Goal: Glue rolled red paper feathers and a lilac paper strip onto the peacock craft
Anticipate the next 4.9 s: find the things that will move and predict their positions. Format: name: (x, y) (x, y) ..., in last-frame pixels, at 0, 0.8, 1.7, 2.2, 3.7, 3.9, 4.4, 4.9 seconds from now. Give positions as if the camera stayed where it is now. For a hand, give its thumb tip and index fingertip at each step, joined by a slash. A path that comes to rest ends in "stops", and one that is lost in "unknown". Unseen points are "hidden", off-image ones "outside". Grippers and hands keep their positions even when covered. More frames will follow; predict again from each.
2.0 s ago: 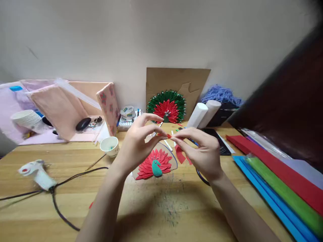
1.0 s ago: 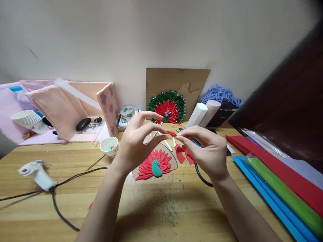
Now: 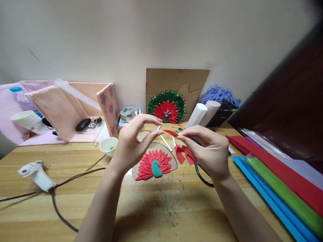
left hand: (162, 132)/(163, 125) (169, 137)/(173, 133) (170, 137)/(170, 135) (172, 138)/(175, 126) (171, 136)/(172, 135) (170, 134)/(168, 129) (166, 129)/(161, 121) (163, 129)/(161, 122)
right hand: (180, 137)/(180, 138) (178, 138)/(178, 137) (179, 138)/(177, 136) (179, 135)/(179, 134) (179, 139)/(177, 138) (179, 138)/(177, 139) (177, 137)/(175, 138) (174, 138)/(172, 134)

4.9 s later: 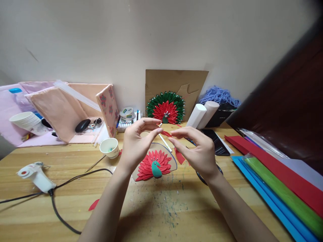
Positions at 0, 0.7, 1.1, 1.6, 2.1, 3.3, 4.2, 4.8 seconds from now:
red paper feather: (167, 134) (170, 135) (167, 136) (163, 135) (183, 150) (137, 143) stops
red paper feather: (94, 204) (94, 204) (94, 204) (94, 204) (94, 204) (94, 204) (100, 199) (136, 168)
white paper cup: (109, 148) (109, 148) (109, 148) (109, 148) (109, 148) (109, 148) (126, 137) (125, 136)
left hand: (163, 130)/(161, 123) (170, 135)/(167, 129) (169, 132)/(165, 129) (167, 132)/(164, 127) (180, 153)/(182, 150) (130, 152)/(133, 147) (101, 199)/(99, 199) (133, 171)/(134, 167)
right hand: (173, 139)/(172, 135) (174, 132)/(174, 136) (168, 132)/(168, 136) (170, 133)/(170, 132) outside (98, 241)/outside (129, 140)/(128, 143) (138, 170)/(139, 166)

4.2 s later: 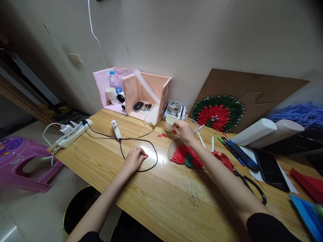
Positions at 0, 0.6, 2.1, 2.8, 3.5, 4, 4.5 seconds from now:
red paper feather: (145, 156) (177, 148) (210, 172) stops
left hand: (147, 156)/(145, 155) (175, 149)/(175, 147) (209, 172)/(209, 170) (210, 173)/(209, 172) (211, 172)/(209, 172) (211, 172)/(208, 169) (210, 173)/(208, 172)
right hand: (174, 126)/(173, 128) (181, 150)/(180, 147) (214, 172)/(213, 172) (214, 173)/(213, 173) (213, 176)/(210, 173) (212, 174)/(210, 172) (212, 173)/(208, 175)

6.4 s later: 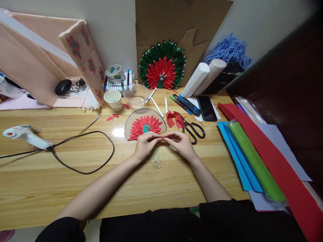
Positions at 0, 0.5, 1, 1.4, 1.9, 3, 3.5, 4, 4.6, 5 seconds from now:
left hand: (161, 139)/(163, 138) (162, 141)/(165, 138) (161, 140)/(163, 139) (162, 140)/(163, 140) (162, 141)/(164, 139) (163, 141)/(162, 139) (163, 141)/(163, 142) stops

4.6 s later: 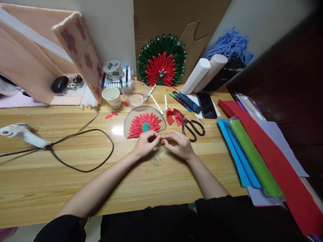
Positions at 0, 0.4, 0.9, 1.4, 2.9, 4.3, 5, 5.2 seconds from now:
right hand: (165, 141)/(163, 139) (163, 138)/(163, 138) (163, 137)/(164, 139) (164, 137)/(165, 140) (165, 139)/(164, 135) (166, 138)/(165, 138) (169, 135)/(169, 136) (165, 139)/(165, 140)

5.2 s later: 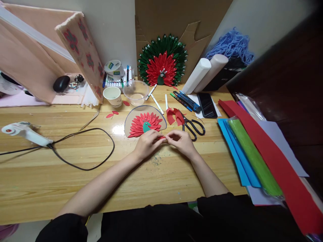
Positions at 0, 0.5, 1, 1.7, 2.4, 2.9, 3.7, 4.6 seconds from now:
red paper feather: (164, 137) (165, 136) (168, 130) (163, 134) (163, 135) stops
left hand: (164, 140)/(164, 137) (163, 139)/(163, 138) (156, 133)/(157, 134) (162, 136)/(161, 137) (162, 135)/(162, 137) (163, 138)/(163, 139) stops
right hand: (165, 138)/(165, 139) (166, 137)/(166, 138) (173, 132)/(173, 133) (167, 137)/(164, 134) (164, 137)/(164, 135) (165, 136)/(165, 134) stops

